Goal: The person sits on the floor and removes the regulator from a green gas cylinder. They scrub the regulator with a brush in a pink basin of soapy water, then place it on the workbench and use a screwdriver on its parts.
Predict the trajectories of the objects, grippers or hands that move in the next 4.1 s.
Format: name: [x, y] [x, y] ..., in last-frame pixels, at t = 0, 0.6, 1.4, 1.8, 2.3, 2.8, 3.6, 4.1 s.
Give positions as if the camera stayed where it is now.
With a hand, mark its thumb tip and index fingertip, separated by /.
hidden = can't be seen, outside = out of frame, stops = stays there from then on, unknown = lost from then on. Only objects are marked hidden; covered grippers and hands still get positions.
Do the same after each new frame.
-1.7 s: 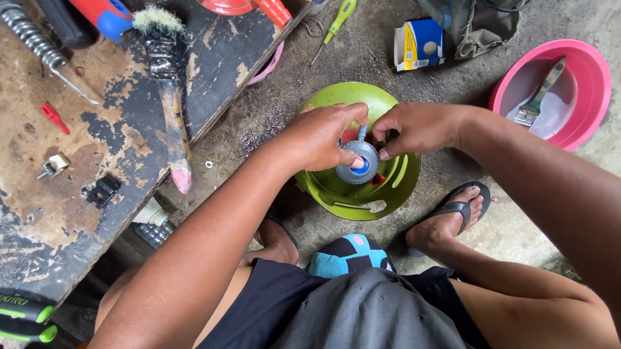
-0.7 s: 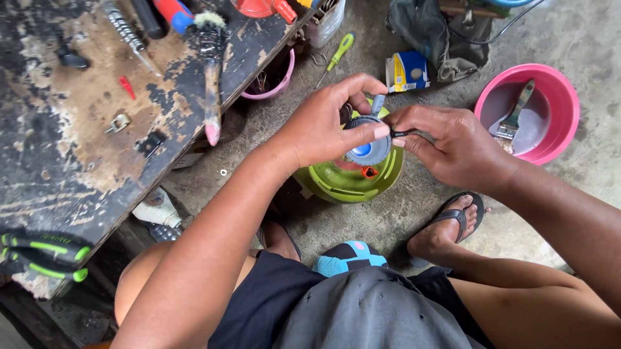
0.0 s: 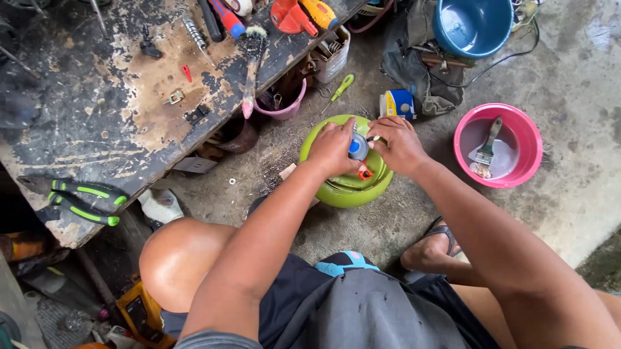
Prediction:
left hand: [358, 168]/[351, 120] [353, 167]/[349, 121] [354, 164]/[355, 121] [353, 165]/[355, 122] [351, 165]/[357, 123] [378, 114]/[360, 126] [359, 129]/[357, 129] [360, 128]/[357, 129]
right hand: [369, 144]/[368, 138] [367, 146]/[365, 141] [367, 141]/[368, 140] [368, 149]/[369, 141] [367, 151]/[365, 152] [388, 145]/[384, 128] [379, 147]/[372, 137] [374, 152]/[370, 148]

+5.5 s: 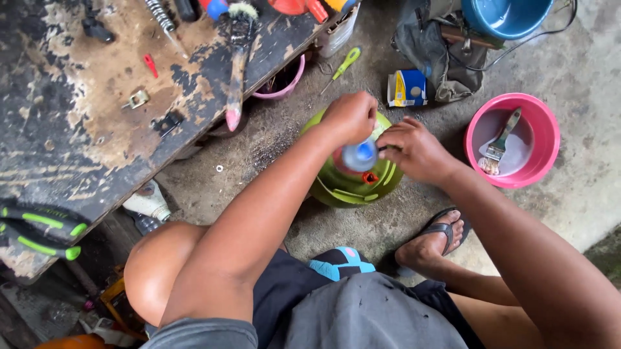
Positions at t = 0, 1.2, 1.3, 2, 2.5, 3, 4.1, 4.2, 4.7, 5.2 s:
grey gas regulator with blue cap: [359, 154] [351, 244] [349, 239] [332, 212] [333, 217] [331, 225] [334, 221] [335, 217] [326, 209] [316, 190]
small black locking lever with metal pin: [382, 148] [398, 238] [398, 233] [373, 213] [370, 218] [367, 228] [362, 236] [362, 233] [362, 208] [326, 35]
left hand: [373, 121]/[372, 127] [348, 242]/[342, 238] [348, 240]/[340, 241] [327, 215]/[326, 220] [323, 216]/[324, 226] [323, 222]/[324, 234] [334, 218]/[333, 202] [330, 215]/[329, 193] [318, 206]/[314, 187] [321, 189]/[313, 173]
right hand: [379, 151]/[378, 147] [402, 237]/[364, 219] [396, 238]/[364, 217] [366, 215]/[348, 193] [370, 218]/[351, 204] [368, 227]/[349, 223] [358, 238]/[345, 241] [360, 236]/[348, 240] [364, 214]/[352, 209] [342, 38]/[327, 29]

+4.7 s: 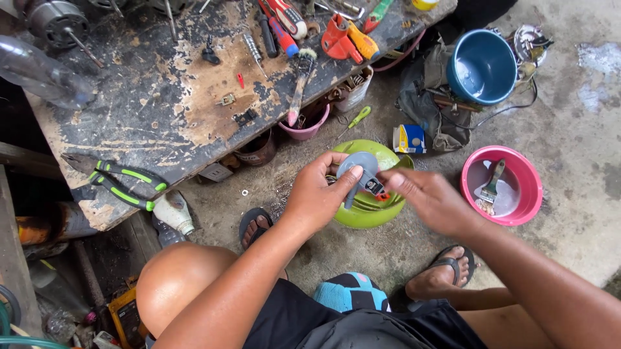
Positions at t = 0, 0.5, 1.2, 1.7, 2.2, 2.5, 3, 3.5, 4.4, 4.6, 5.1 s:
grey gas regulator with blue cap: [360, 173] [358, 148] [419, 155] [472, 165] [474, 182] [478, 181] [489, 181] [485, 178] [495, 173] [496, 171] [497, 166]
green-handled paintbrush: [491, 186] [491, 186] [496, 185] [507, 188] [531, 202] [537, 207] [536, 200] [530, 200] [525, 202] [530, 200] [533, 198]
small black locking lever with metal pin: [386, 174] [362, 65] hidden hidden hidden hidden hidden hidden hidden hidden hidden
left hand: [355, 168]/[350, 161] [361, 146]/[353, 142] [418, 158]/[413, 141] [476, 167]/[470, 155] [483, 181]/[478, 175] [485, 180]/[481, 174] [498, 182]/[492, 176] [488, 178]/[489, 171] [492, 177]/[502, 168] [493, 176]/[501, 165] [492, 172]/[500, 159]
right hand: [389, 174]/[377, 180] [372, 68]/[363, 61] [488, 185]/[498, 198] [510, 189]/[519, 188] [543, 198]/[550, 194] [547, 200]/[554, 195] [547, 197]/[553, 193] [544, 195]/[550, 191] [539, 199]/[542, 191] [541, 201]/[543, 191] [549, 197]/[549, 192]

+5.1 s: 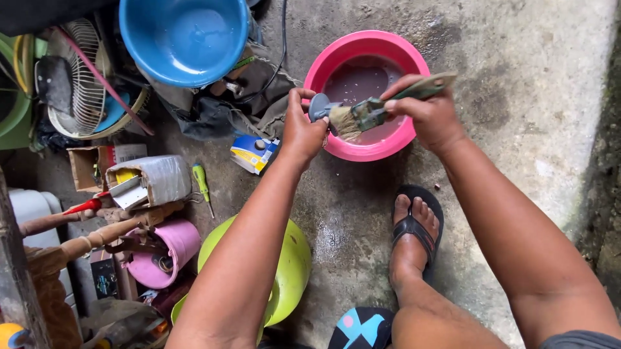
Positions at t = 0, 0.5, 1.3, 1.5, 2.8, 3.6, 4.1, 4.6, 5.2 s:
green-handled paintbrush: [388, 105] [387, 106] [388, 106] [374, 111] [393, 95] [378, 115] [390, 114] [386, 113] [399, 104]
left hand: [326, 121]/[316, 98] [317, 129]/[310, 95] [324, 130]/[313, 96] [317, 135]/[307, 101] [320, 123]/[318, 86] [323, 124]/[311, 92] [328, 122]/[316, 87] [329, 123]/[318, 87] [336, 123]/[327, 91]
right hand: [391, 106]/[387, 94] [382, 112]/[380, 101] [377, 110]/[376, 97] [371, 118]/[369, 112] [378, 110]/[377, 97] [369, 121]/[365, 124] [377, 116]/[378, 115] [389, 121]/[387, 118] [379, 117]/[382, 111]

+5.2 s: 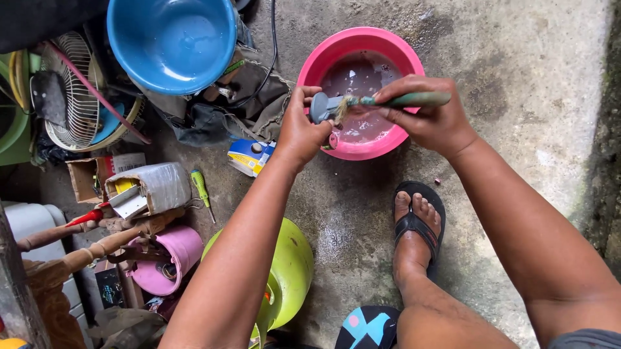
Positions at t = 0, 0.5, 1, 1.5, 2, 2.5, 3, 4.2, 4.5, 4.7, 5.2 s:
grey gas regulator with blue cap: [324, 108] [307, 109] [330, 115] [331, 123] [343, 144] [333, 137] [317, 123] [327, 95] [343, 107] [342, 115] hidden
green-handled paintbrush: [390, 101] [384, 100] [384, 83] [394, 95] [394, 110] [395, 88] [402, 108] [409, 99] [440, 108] hidden hidden
left hand: [329, 123]/[319, 91] [314, 124]/[303, 91] [330, 133]/[333, 100] [333, 126]/[329, 112] [334, 128]/[333, 132] [331, 143]/[335, 118] [322, 139]/[320, 102] [328, 109]/[339, 108] [348, 124]/[360, 119] [345, 125]/[367, 120] [342, 94]/[450, 129]
right hand: [370, 115]/[373, 110] [382, 112]/[381, 106] [373, 85]/[378, 84] [384, 94]/[391, 86] [384, 104]/[390, 98] [391, 97]/[396, 85] [400, 111]/[407, 107] [403, 109]/[410, 85] [359, 117]/[336, 99] [361, 120]/[331, 104] [338, 105]/[335, 73]

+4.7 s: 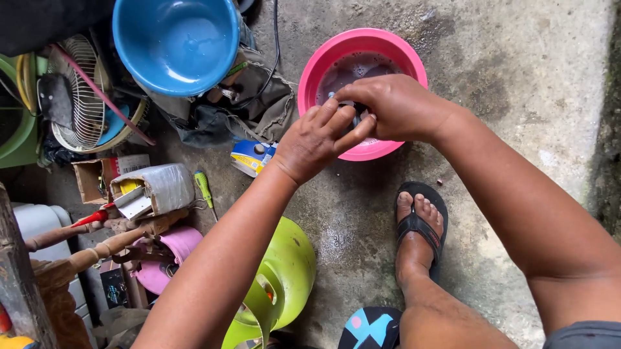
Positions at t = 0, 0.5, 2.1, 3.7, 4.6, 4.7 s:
grey gas regulator with blue cap: [347, 111] hidden hidden outside [216, 316] [215, 309]
left hand: [350, 122]/[372, 117] [352, 85]/[460, 118] outside outside [208, 341]/[214, 319] [212, 328]/[225, 310]
right hand: [365, 117]/[336, 101] [346, 99]/[343, 67] unknown

